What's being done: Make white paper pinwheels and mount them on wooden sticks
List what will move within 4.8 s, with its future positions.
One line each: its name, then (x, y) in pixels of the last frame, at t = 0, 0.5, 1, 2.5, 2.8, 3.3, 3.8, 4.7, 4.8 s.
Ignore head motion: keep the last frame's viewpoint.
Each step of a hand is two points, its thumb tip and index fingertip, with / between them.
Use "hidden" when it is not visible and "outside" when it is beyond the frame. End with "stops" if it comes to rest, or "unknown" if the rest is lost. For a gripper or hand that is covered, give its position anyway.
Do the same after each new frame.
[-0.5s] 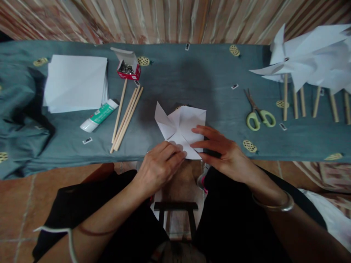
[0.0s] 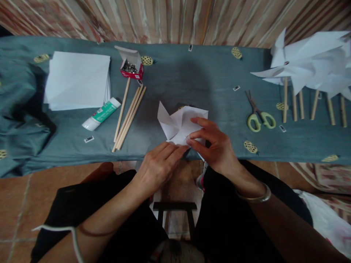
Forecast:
white paper pinwheel: (180, 130) (180, 130) (179, 129) (178, 129) (178, 128) (178, 129) (178, 129) (178, 126) (174, 126)
left hand: (181, 157)/(189, 148) (179, 154)/(184, 148) (179, 154)/(182, 147) (179, 154)/(182, 146) (179, 153)/(182, 146) (180, 153)/(182, 147) (179, 153)/(183, 147) (165, 144)/(172, 140) (158, 139)/(165, 136)
right hand: (190, 140)/(187, 142) (185, 137)/(184, 137) (186, 137)/(183, 139) (186, 138)/(178, 137) (187, 137)/(179, 137) (188, 138)/(173, 131) (182, 140)/(168, 131) (196, 115)/(192, 105) (201, 121)/(198, 113)

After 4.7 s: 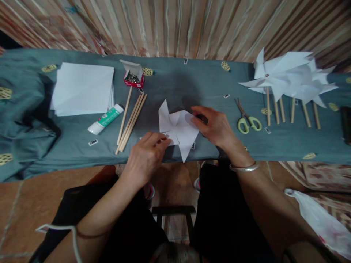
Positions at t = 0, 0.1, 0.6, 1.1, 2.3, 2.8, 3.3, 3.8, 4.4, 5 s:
white paper pinwheel: (177, 129) (173, 130) (175, 133) (175, 126) (173, 123) stops
left hand: (166, 145)/(171, 142) (159, 141)/(165, 138) (182, 157)/(185, 153) (172, 150)/(174, 145) (170, 143)/(171, 138) stops
right hand: (192, 119)/(189, 111) (197, 125)/(194, 118) (203, 139)/(194, 135) (195, 145)/(185, 141) (181, 137)/(178, 134) (177, 133)/(176, 130) (179, 136)/(172, 135) (180, 138)/(170, 133) (179, 137)/(170, 130) (177, 135)/(171, 128)

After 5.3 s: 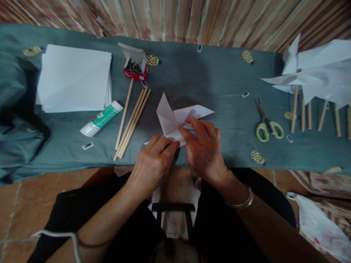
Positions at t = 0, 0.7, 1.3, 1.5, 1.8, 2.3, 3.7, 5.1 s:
left hand: (176, 151)/(179, 143) (178, 151)/(180, 143) (177, 150)/(179, 146) (175, 150)/(178, 147) (175, 150)/(178, 148) (175, 150)/(178, 147) (165, 154)/(165, 142) (179, 150)/(185, 142)
right hand: (185, 140)/(179, 130) (184, 137)/(178, 132) (186, 138)/(179, 132) (189, 139)/(178, 130) (194, 138)/(182, 128) (189, 137)/(177, 129) (213, 132)/(204, 122) (189, 142)/(186, 139)

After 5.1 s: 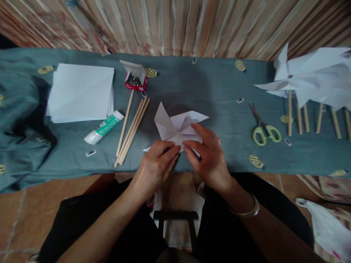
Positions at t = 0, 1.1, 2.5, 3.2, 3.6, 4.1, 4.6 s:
right hand: (187, 147)/(184, 145) (190, 148)/(179, 141) (189, 147)/(179, 138) (187, 145)/(181, 137) (187, 143)/(179, 135) (189, 141)/(180, 133) (192, 140)/(180, 132)

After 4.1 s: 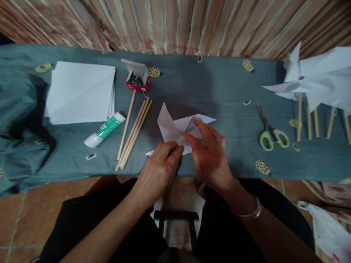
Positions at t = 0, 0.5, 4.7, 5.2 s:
left hand: (180, 158)/(185, 148) (180, 159)/(186, 148) (219, 175)/(217, 169) (218, 172)/(218, 165)

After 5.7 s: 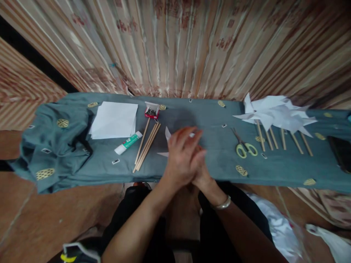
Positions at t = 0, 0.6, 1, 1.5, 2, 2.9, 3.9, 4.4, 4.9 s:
white paper pinwheel: (178, 148) (191, 154) (191, 157) (189, 156) (191, 155) (193, 160) (193, 162) (192, 160) (194, 165)
left hand: (206, 151)/(200, 134) (183, 148)/(188, 153) (193, 159)/(190, 157) (189, 159)/(186, 154) (192, 159)/(187, 153) (195, 162)/(190, 155) (195, 162)/(191, 154) (198, 161)/(195, 156) (194, 157)/(192, 154)
right hand: (183, 156)/(175, 149) (196, 164)/(190, 156) (198, 172)/(191, 159) (194, 176)/(197, 158) (203, 168)/(197, 165) (196, 163)/(198, 165) (195, 165)/(197, 167) (194, 170)/(189, 161) (150, 135)/(142, 137)

